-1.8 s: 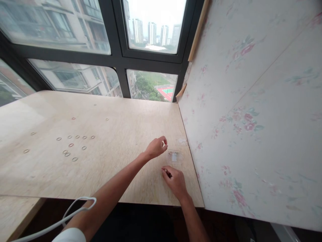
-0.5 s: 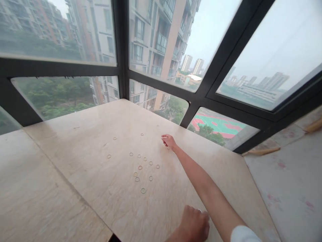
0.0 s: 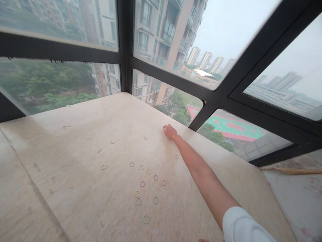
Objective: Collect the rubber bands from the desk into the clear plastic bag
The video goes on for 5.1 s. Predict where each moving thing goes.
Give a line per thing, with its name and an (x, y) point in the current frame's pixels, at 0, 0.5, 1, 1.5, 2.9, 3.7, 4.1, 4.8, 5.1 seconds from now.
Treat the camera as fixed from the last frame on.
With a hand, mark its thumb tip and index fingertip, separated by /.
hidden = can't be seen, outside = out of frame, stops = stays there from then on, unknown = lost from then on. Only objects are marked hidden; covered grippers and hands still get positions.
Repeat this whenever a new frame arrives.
small dark rubber band: (164, 128) (165, 142) (189, 160) outside hidden hidden hidden hidden hidden
blue rubber band: (138, 202) (138, 202) (138, 202) (138, 202) (138, 202) (140, 204) (140, 205) (186, 241) outside
right hand: (163, 131)/(164, 128) (164, 140)/(165, 140) (190, 162)/(190, 163) outside outside outside outside outside outside

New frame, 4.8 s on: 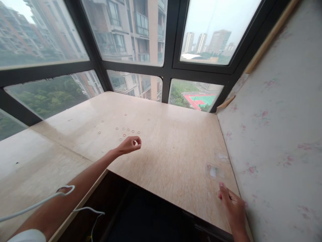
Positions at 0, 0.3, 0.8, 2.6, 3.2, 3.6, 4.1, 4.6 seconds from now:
blue rubber band: (140, 144) (169, 146) (218, 164) hidden hidden hidden hidden hidden
green rubber band: (126, 147) (126, 147) (126, 147) (126, 147) (128, 149) (132, 150) (168, 144) (224, 169)
left hand: (140, 146)/(140, 146) (170, 147)/(167, 148) (216, 162)/(217, 164) (161, 156)/(164, 156) (160, 154)/(164, 152) unknown
right hand: (220, 186)/(222, 200) (234, 190)/(217, 193) (236, 195)/(218, 184) (151, 148)/(149, 151) (129, 150)/(129, 150) (133, 151)/(133, 151) (168, 144)/(170, 146) (226, 168)/(226, 171)

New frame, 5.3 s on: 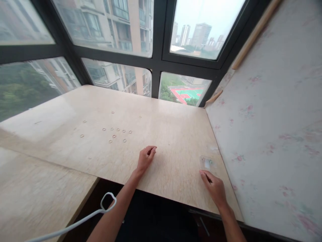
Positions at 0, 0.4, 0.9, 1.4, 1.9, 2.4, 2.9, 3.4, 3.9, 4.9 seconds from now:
teal rubber band: (125, 141) (125, 141) (124, 142) (137, 143) (184, 148) (211, 158) (211, 158) hidden hidden hidden
left hand: (154, 149)/(156, 149) (124, 143)/(124, 140) (123, 142)/(122, 145) (135, 145)/(134, 146) (185, 149)/(183, 151) (209, 159)/(209, 160) (210, 158)/(210, 158) (179, 156)/(177, 159) (150, 154)/(145, 162) (148, 157)/(148, 160)
right hand: (201, 174)/(199, 173) (201, 174)/(200, 173) (201, 175)/(199, 174) (201, 174)/(199, 174) (203, 173)/(199, 174) (204, 172)/(200, 176) (205, 172)/(201, 177) (204, 173)/(200, 176) (186, 165)/(181, 168) (112, 131)/(113, 131)

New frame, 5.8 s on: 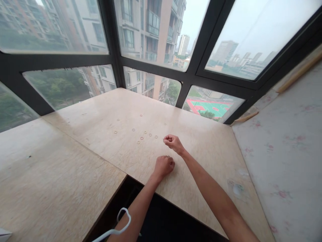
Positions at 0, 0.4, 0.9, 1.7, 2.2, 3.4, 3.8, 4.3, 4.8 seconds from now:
pale green rubber band: (164, 141) (203, 159) (255, 189) hidden hidden hidden hidden hidden hidden
red rubber band: (142, 138) (142, 138) (142, 138) (142, 138) (142, 138) (141, 137) (148, 136) (183, 142) (231, 176)
left hand: (171, 162)/(171, 166) (172, 159)/(169, 165) (174, 159)/(169, 164) (173, 159)/(169, 165) (172, 159)/(169, 165) (141, 137)/(139, 139) (148, 136)/(147, 137) (185, 141)/(181, 141) (230, 174)/(230, 176)
right hand: (164, 141)/(165, 142) (203, 160)/(204, 160) (256, 188)/(254, 189) (240, 197)/(245, 209) (216, 203)/(221, 214) (211, 196)/(207, 195) (209, 198)/(205, 197) (203, 204)/(198, 187) (203, 202)/(200, 188)

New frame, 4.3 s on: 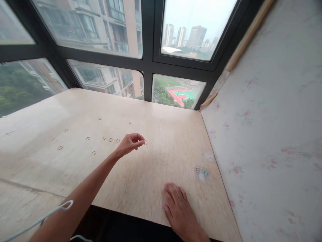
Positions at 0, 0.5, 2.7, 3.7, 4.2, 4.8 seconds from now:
red rubber band: (145, 143) (196, 168) hidden hidden hidden hidden
brownish rubber band: (118, 141) (118, 141) (126, 141) (202, 174) hidden hidden
left hand: (145, 142)/(143, 142) (194, 167)/(195, 169) (169, 164)/(170, 166) (170, 164)/(173, 165) (169, 164)/(172, 165) (129, 147)/(131, 146)
right hand: (169, 207)/(164, 190) (168, 206)/(165, 190) (127, 141)/(126, 142) (206, 173)/(202, 170) (197, 184)/(191, 184) (194, 194)/(181, 196)

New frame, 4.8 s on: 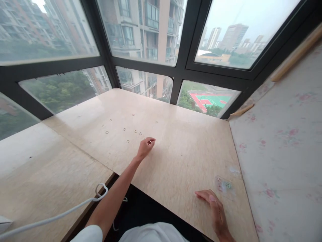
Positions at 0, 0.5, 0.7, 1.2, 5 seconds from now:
purple rubber band: (140, 134) (141, 135) (141, 135) (153, 137) hidden
dark purple rubber band: (124, 129) (124, 129) (124, 129) (124, 129) (166, 141)
left hand: (154, 141)/(155, 141) (141, 135)/(140, 138) (141, 135)/(140, 137) (153, 138)/(153, 138) unknown
right hand: (212, 197)/(197, 195) (207, 195)/(196, 193) (206, 196)/(195, 193) (205, 199)/(195, 191) (168, 139)/(169, 142)

